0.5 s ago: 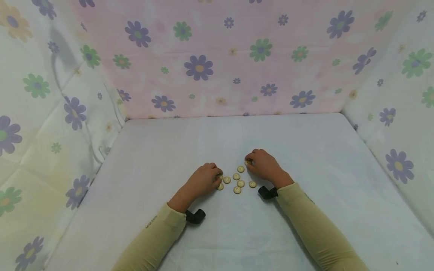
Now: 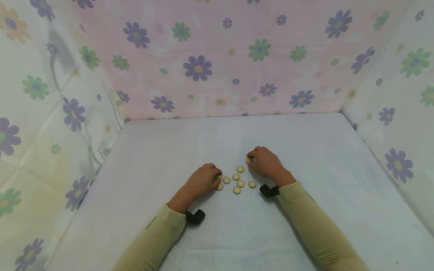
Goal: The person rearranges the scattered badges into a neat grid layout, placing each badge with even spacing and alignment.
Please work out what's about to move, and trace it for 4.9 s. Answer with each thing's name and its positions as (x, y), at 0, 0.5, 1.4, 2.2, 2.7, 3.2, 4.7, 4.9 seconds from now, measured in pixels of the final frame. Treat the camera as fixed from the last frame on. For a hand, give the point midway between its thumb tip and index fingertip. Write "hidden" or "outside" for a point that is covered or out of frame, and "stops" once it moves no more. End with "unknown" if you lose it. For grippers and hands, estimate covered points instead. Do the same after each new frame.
round cream badge: (249, 160) (256, 153) (273, 145) (284, 146) (287, 148) (287, 148) hidden hidden
right hand: (244, 161) (251, 154) (268, 145) (279, 146) (282, 147) (283, 148) (269, 147) (266, 148)

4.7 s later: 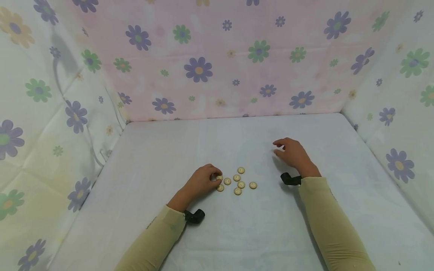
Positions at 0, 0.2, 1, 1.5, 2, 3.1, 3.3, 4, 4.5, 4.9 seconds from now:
right hand: (270, 148) (267, 149) (253, 154) (247, 159) (242, 164) (236, 170) (236, 170) (236, 171) (237, 169) (241, 166)

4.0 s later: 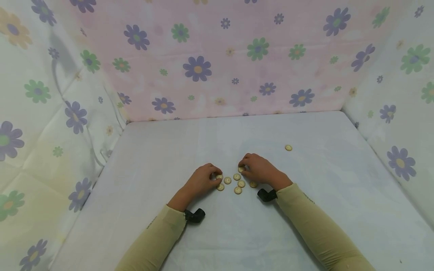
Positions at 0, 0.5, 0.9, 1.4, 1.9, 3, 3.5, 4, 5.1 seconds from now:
round cream badge: (241, 169) (242, 168) (245, 164) (251, 160) (255, 156) (266, 150) (270, 148) (275, 147) (279, 148)
right hand: (236, 170) (237, 168) (240, 165) (245, 160) (250, 156) (261, 151) (266, 149) (270, 147) (275, 147)

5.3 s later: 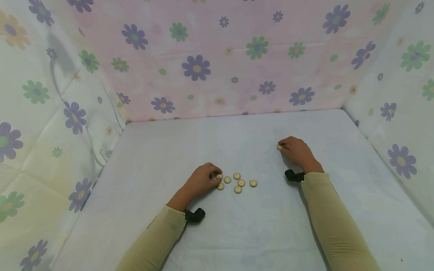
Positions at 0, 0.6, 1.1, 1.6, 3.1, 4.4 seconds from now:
right hand: (275, 147) (275, 147) (275, 147) (273, 146) (257, 156) (250, 177)

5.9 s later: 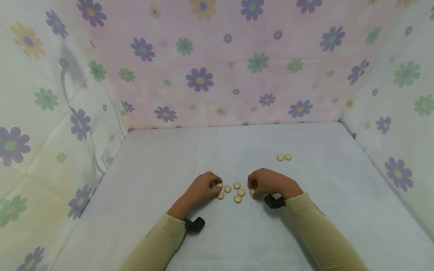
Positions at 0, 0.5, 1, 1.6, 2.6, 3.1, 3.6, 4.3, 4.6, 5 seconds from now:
round cream badge: (252, 192) (252, 188) (251, 183) (253, 177) (259, 166) (262, 164) (266, 160) (270, 159) stops
right hand: (248, 194) (248, 190) (246, 186) (247, 177) (253, 167) (255, 164) (261, 161) (264, 159) stops

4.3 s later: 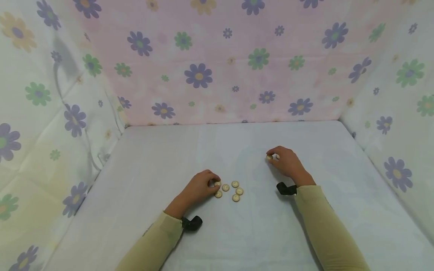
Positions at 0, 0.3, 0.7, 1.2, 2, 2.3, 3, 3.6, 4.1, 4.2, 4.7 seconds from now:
right hand: (263, 157) (264, 156) (265, 157) (266, 157) (266, 158) (266, 157) (264, 158) (258, 160) (253, 164) (251, 164) (245, 170)

